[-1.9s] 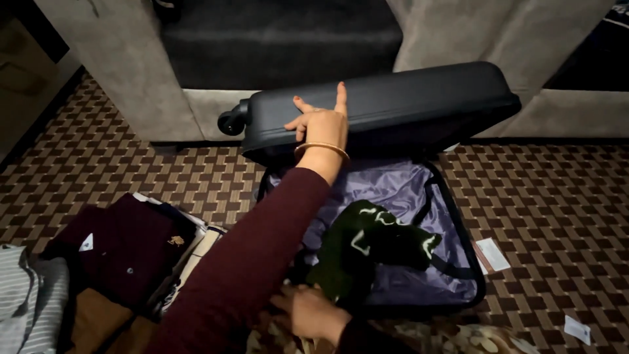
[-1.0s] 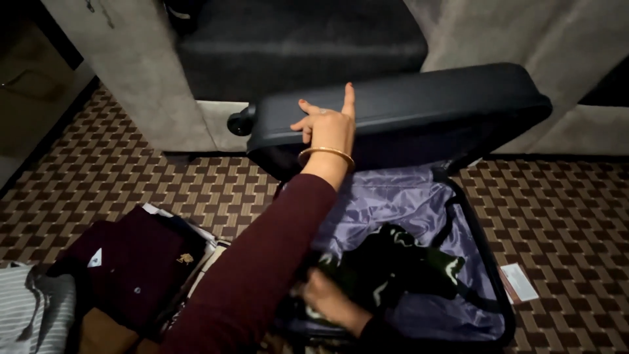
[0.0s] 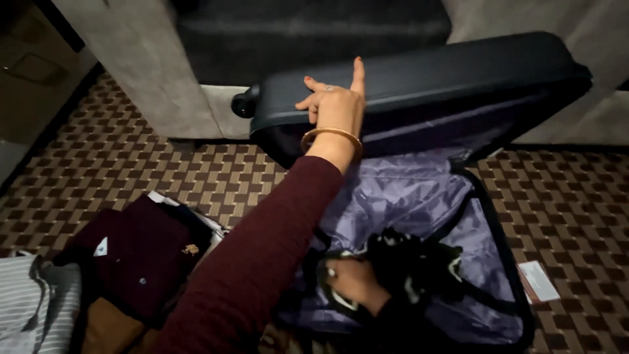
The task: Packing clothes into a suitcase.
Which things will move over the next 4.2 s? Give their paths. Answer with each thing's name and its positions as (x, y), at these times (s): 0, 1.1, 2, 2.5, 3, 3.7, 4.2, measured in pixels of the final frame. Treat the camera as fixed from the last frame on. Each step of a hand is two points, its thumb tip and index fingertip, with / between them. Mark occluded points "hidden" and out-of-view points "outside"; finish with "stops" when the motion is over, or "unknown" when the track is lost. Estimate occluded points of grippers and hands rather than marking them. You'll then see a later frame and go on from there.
dark suitcase with purple lining: (413, 177) (408, 157) (424, 172) (420, 171) (412, 169) (403, 170) (408, 178)
dark green cloth with white pattern: (398, 267) (386, 239) (463, 220) (476, 242) (451, 237) (410, 231) (373, 237)
left hand: (326, 100)/(356, 54) (331, 90)/(351, 47) (334, 93)/(357, 50) (337, 93)/(359, 50) (341, 86)/(360, 44) (343, 99)/(366, 38) (287, 241)/(284, 201)
right hand: (330, 272)/(335, 269) (329, 206)/(336, 200) (467, 220)/(471, 197) (506, 251)/(504, 253) unknown

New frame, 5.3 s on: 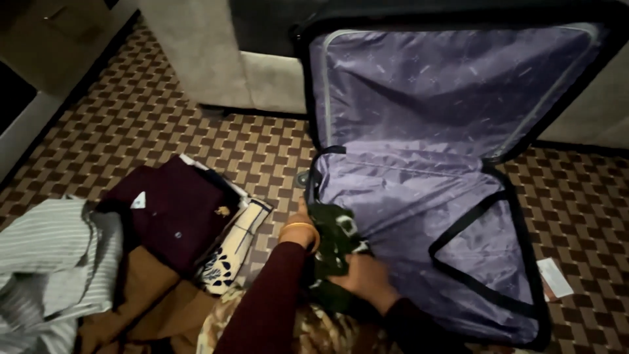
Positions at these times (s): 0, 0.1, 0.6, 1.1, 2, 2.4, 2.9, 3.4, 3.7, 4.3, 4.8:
dark suitcase with purple lining: (418, 167) (419, 170) (416, 167) (416, 172) (413, 168) (415, 168) (418, 168) (419, 176) (425, 174) (422, 173) (430, 173)
dark green cloth with white pattern: (336, 251) (343, 256) (417, 254) (352, 259) (361, 248) (450, 269) (354, 260) (457, 296) (355, 272) (459, 306) (394, 311)
left hand: (311, 236)/(297, 196) (310, 233)/(300, 197) (309, 244)/(298, 192) (303, 235)/(293, 193) (305, 232)/(295, 188) (306, 235)/(297, 189) (312, 238)/(298, 193) (307, 239)/(298, 219) (307, 242)/(299, 232) (304, 236)/(302, 231) (301, 228)/(300, 225)
right hand: (335, 277)/(349, 264) (358, 287)/(368, 266) (412, 287)/(413, 242) (343, 291)/(330, 260) (344, 275)/(328, 249) (455, 298)/(447, 278) (335, 292)/(334, 276) (432, 314)/(439, 311) (320, 301)/(336, 290) outside/(451, 323) (410, 353)/(404, 318)

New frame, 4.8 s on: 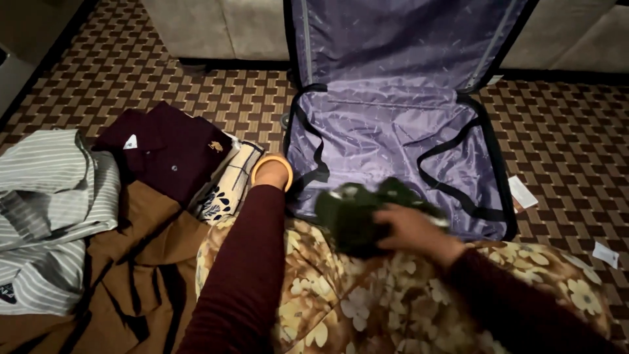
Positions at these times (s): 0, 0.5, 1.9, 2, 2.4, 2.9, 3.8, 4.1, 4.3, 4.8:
dark green cloth with white pattern: (366, 214) (403, 212) (354, 197) (352, 195) (348, 183) (349, 179) (345, 170) (327, 178) (344, 185) (342, 181)
left hand: (281, 164)/(280, 162) (283, 165)/(281, 162) (285, 150)/(277, 160) (285, 145)/(276, 158) (290, 133)/(278, 148) (288, 126)/(276, 149) (275, 164)/(273, 163) (276, 162)/(274, 164) (277, 160)/(274, 161) (276, 151)/(272, 154)
right hand: (380, 245)/(374, 219) (349, 242)/(360, 214) (298, 220)/(284, 196) (297, 216)/(280, 197) (291, 155)/(290, 146) (293, 166)/(292, 149) (363, 132)/(364, 123) (334, 147)/(317, 138) (293, 199)/(284, 173) (293, 172)/(289, 150)

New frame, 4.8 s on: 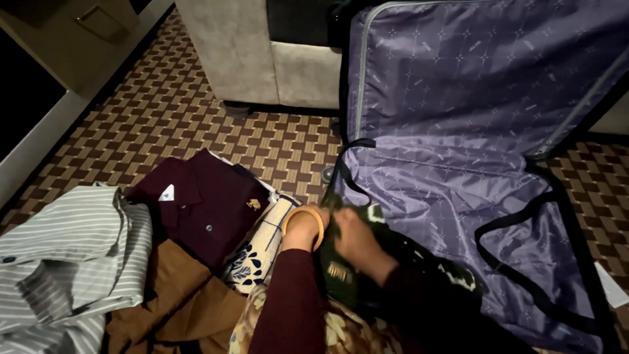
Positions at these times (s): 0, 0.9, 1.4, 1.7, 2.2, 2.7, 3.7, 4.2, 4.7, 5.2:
dark suitcase with purple lining: (457, 157) (454, 156) (449, 153) (451, 147) (447, 144) (448, 147) (451, 156) (457, 158) (451, 170) (431, 181)
dark green cloth with white pattern: (393, 256) (398, 268) (395, 259) (380, 242) (354, 190) (344, 185) (410, 276) (445, 290) (474, 300) (531, 302)
left hand: (318, 211)/(313, 212) (327, 202)/(319, 210) (330, 193)/(317, 211) (331, 195)/(319, 210) (320, 217)/(319, 216) (323, 220)/(321, 216) (317, 220)/(316, 212) (316, 220)/(317, 213) (313, 220)/(311, 216) (306, 230)/(307, 223)
right hand: (337, 238)/(334, 213) (359, 300)/(335, 285) (335, 267)/(324, 241) (342, 196)/(340, 186) (361, 159)/(358, 148) (344, 170)/(341, 148) (367, 322)/(357, 299) (452, 348)/(431, 324) outside/(418, 332) (621, 347)/(607, 342)

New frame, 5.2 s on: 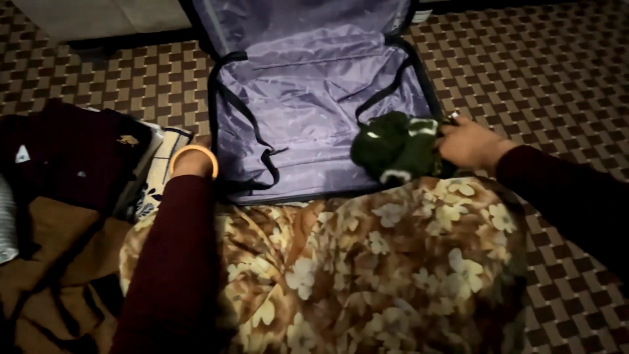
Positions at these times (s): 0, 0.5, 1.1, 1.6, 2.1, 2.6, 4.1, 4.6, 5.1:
dark suitcase with purple lining: (316, 69) (315, 62) (315, 57) (311, 53) (315, 49) stops
dark green cloth with white pattern: (401, 148) (400, 141) (393, 150) (375, 104) (380, 112) (390, 114) (370, 102) (382, 104) (388, 119)
right hand: (457, 157)/(451, 158) (471, 155)/(446, 152) (458, 165)/(433, 160) (425, 125)/(417, 98) (432, 128)/(417, 111) (435, 143)/(433, 145) (388, 84)/(380, 66) (416, 94)/(421, 80) (416, 154)/(418, 151)

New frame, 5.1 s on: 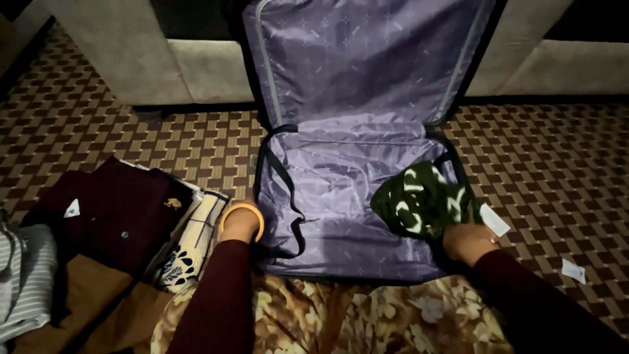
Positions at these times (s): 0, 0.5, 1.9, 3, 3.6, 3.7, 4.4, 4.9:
dark suitcase with purple lining: (362, 133) (361, 133) (357, 127) (359, 126) (354, 123) stops
dark green cloth with white pattern: (425, 202) (472, 175) (376, 214) (372, 196) (408, 195) (404, 199) (399, 197) (382, 203)
left hand: (252, 212)/(249, 208) (251, 213)/(249, 210) (252, 204)/(251, 201) (261, 205)/(253, 201) (266, 200)/(253, 197) (265, 200)/(253, 197) (269, 197)/(250, 192) (259, 197)/(253, 190)
right hand: (454, 239)/(455, 236) (531, 149)/(521, 154) (351, 201)/(353, 174) (382, 137)/(386, 127) (412, 182)/(418, 175) (401, 173)/(418, 172) (399, 170)/(396, 160) (295, 164)/(292, 152)

